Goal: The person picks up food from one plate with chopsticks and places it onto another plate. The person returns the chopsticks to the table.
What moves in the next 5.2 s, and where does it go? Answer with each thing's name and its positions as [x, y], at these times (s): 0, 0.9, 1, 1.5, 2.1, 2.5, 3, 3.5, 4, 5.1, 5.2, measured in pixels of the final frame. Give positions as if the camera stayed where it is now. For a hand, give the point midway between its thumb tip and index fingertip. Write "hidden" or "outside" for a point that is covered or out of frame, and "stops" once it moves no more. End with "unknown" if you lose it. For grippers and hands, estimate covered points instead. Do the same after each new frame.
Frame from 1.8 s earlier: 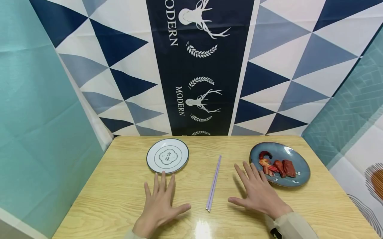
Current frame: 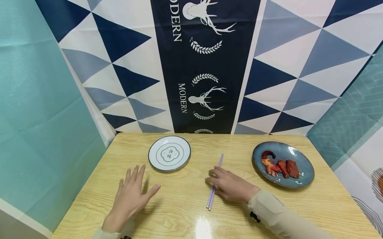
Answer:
pair of lavender chopsticks: [216, 181] [215, 182] [215, 182] [207, 180] [227, 168] [228, 169] [230, 171] [231, 169] [230, 169] [232, 166] [232, 166]
left hand: [158, 175] [153, 176] [152, 177] [155, 178] [157, 178] [159, 179] [156, 175] [155, 170] [158, 169] [163, 167] [164, 167]
right hand: [216, 186] [216, 191] [216, 191] [212, 180] [229, 161] [232, 163] [232, 166] [235, 165] [231, 167] [233, 163] [233, 162]

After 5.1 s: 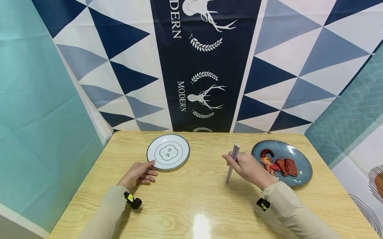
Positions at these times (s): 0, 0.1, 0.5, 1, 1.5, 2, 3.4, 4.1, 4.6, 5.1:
pair of lavender chopsticks: [232, 165] [232, 165] [232, 163] [234, 164] [234, 165] [234, 164] [243, 165] [260, 158] [277, 153] [292, 155]
right hand: [233, 162] [233, 161] [233, 161] [235, 160] [233, 159] [237, 158] [245, 161] [262, 157] [282, 150] [298, 150]

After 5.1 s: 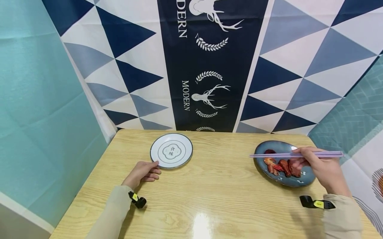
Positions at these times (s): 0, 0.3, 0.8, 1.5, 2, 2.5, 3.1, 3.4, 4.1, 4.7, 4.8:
pair of lavender chopsticks: [296, 155] [305, 155] [321, 157] [333, 166] [338, 170] [342, 172] [336, 173] [335, 175] [326, 172] [322, 165] [323, 164]
right hand: [302, 151] [313, 152] [331, 153] [345, 161] [351, 166] [353, 168] [345, 169] [343, 170] [332, 167] [325, 160] [326, 158]

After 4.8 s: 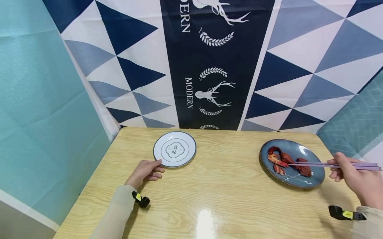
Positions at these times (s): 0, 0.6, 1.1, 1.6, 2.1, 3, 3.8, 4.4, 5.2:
pair of lavender chopsticks: [333, 165] [340, 162] [336, 159] [330, 156] [322, 149] [310, 147] [302, 143] [295, 141] [287, 140]
reddish-brown chicken drumstick: [288, 160] [288, 159] [282, 160] [277, 159] [270, 155] [263, 151] [256, 147] [250, 145] [243, 143]
right hand: [337, 159] [351, 154] [345, 150] [337, 147] [328, 141] [320, 140] [312, 135] [305, 134] [297, 132]

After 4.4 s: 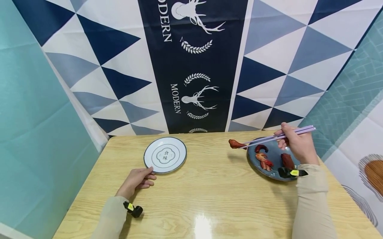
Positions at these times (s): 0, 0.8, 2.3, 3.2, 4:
pair of lavender chopsticks: [276, 137] [269, 137] [260, 136] [257, 136] [251, 137]
reddish-brown chicken drumstick: [236, 144] [230, 143] [223, 143] [220, 143] [216, 144]
right hand: [284, 130] [278, 128] [269, 128] [266, 128] [260, 128]

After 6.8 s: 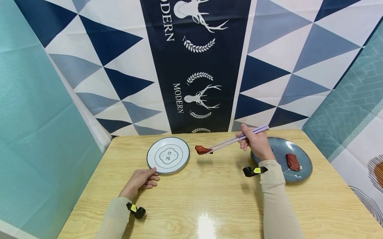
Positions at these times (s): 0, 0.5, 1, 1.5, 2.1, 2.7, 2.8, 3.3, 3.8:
pair of lavender chopsticks: [238, 139] [235, 139] [232, 138] [229, 140] [226, 141] [225, 140] [224, 140] [220, 141] [216, 142]
reddish-brown chicken drumstick: [203, 150] [201, 151] [198, 152] [196, 153] [194, 153] [193, 153] [192, 152] [189, 154] [186, 154]
right hand: [246, 131] [243, 131] [239, 131] [236, 133] [233, 133] [230, 133] [229, 133] [225, 134] [221, 135]

